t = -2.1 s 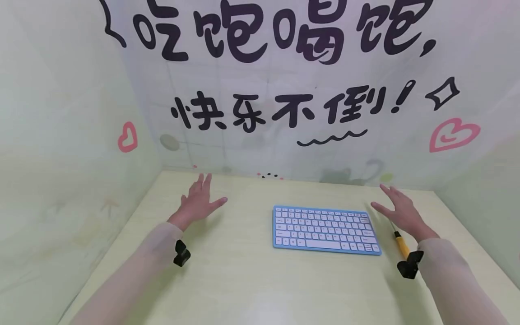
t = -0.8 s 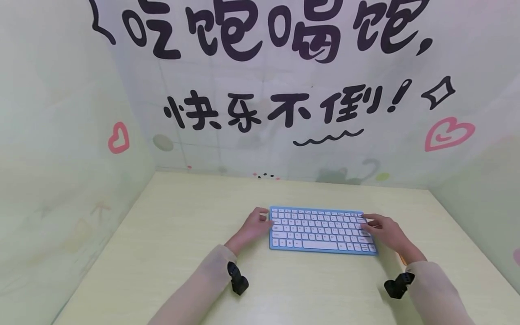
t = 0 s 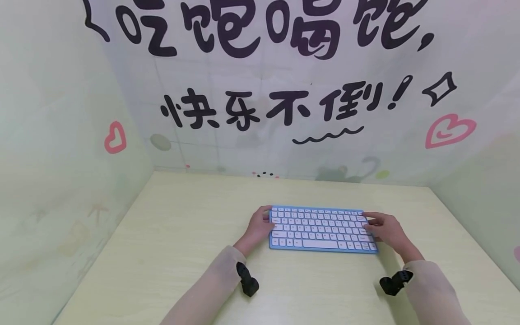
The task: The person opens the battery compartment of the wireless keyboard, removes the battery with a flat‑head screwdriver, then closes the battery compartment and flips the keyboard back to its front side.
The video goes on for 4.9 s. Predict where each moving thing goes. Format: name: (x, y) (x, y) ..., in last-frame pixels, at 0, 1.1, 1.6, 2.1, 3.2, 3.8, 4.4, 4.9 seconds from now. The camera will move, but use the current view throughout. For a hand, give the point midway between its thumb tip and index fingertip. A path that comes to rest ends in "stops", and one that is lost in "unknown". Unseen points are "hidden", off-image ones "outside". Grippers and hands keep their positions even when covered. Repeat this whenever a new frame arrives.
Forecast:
blue wireless keyboard: (322, 229) (322, 229) (322, 226) (319, 221) (316, 219) (313, 213) (306, 207) (304, 204)
left hand: (275, 216) (274, 215) (273, 213) (267, 206) (264, 199) (263, 191) (258, 181) (258, 175)
right hand: (367, 222) (367, 222) (368, 217) (366, 214) (364, 214) (359, 210) (349, 208) (346, 205)

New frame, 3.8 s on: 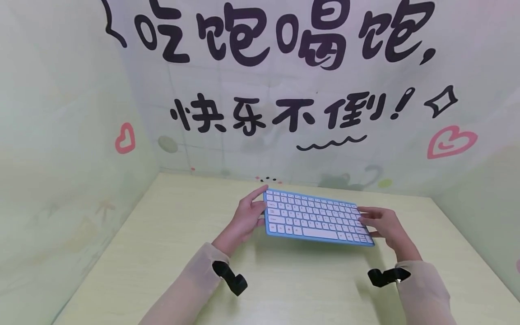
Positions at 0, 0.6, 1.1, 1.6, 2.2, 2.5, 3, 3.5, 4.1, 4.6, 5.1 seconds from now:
blue wireless keyboard: (316, 218) (309, 211) (307, 208) (301, 206) (295, 201) (295, 201) (296, 201) (297, 201) (297, 197) (299, 193) (302, 194)
left hand: (267, 194) (263, 184) (263, 178) (260, 174) (258, 173) (259, 172) (264, 174) (265, 173) (266, 170) (275, 169) (282, 166)
right hand: (361, 216) (351, 213) (348, 210) (333, 211) (309, 222) (304, 225) (305, 226) (306, 225) (308, 221) (312, 216) (318, 215)

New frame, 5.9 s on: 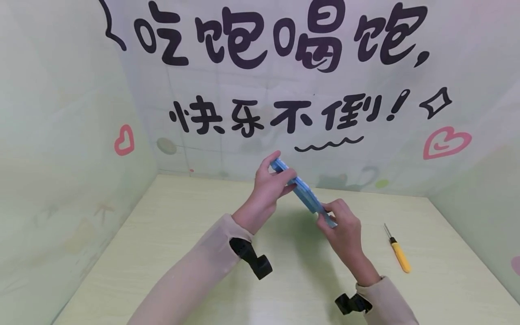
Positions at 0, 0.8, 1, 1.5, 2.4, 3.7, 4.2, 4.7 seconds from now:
blue wireless keyboard: (305, 193) (316, 191) (321, 189) (319, 190) (328, 181) (328, 170) (335, 172) (335, 180)
blue battery cover: hidden hidden hidden hidden (309, 148) (314, 133) (328, 132) (336, 140)
left hand: (288, 162) (301, 155) (304, 156) (299, 157) (295, 190) (289, 214) stops
right hand: (324, 213) (336, 206) (341, 204) (339, 205) (345, 200) (346, 186) (354, 184) (358, 188)

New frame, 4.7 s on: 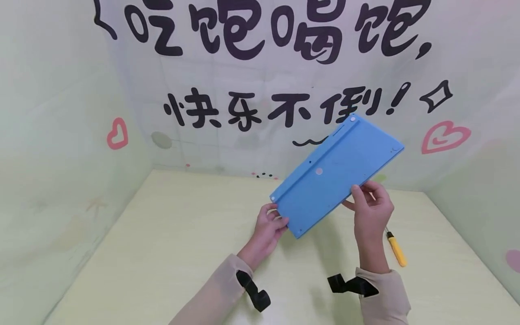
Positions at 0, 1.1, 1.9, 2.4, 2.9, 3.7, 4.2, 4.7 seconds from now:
blue wireless keyboard: (334, 175) (332, 180) (326, 191) (323, 203) (324, 213) (320, 224) (319, 229) (316, 231)
blue battery cover: (335, 135) (344, 141) (344, 154) (347, 172) (347, 187) (341, 206) (339, 212) (337, 215)
left hand: (284, 211) (271, 204) (267, 208) (268, 211) (273, 212) (274, 218) (274, 222) (272, 225)
right hand: (357, 184) (377, 185) (391, 176) (383, 186) (376, 203) (367, 225) (366, 232) (364, 234)

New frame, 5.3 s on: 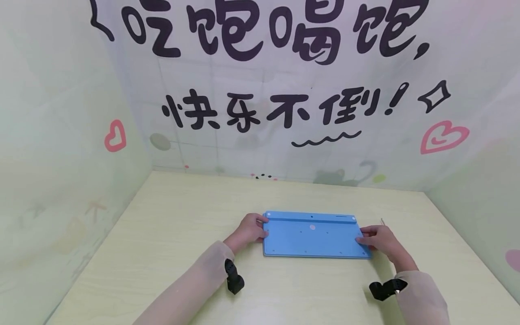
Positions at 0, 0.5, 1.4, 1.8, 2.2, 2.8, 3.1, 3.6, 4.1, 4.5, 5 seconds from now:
blue battery cover: (335, 218) (335, 218) (339, 217) (339, 217) (339, 217) (339, 217) (339, 217) (344, 217) stops
left hand: (270, 230) (274, 223) (317, 219) (326, 221) (329, 223) (334, 221) (338, 220) (340, 222) (342, 220) stops

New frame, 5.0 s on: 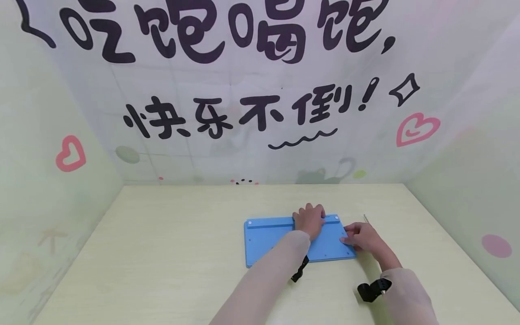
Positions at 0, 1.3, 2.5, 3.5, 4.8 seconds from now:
blue battery cover: (327, 218) (327, 217) (325, 217) (325, 217) (300, 212)
left hand: (327, 220) (328, 219) (328, 218) (325, 216) (297, 210)

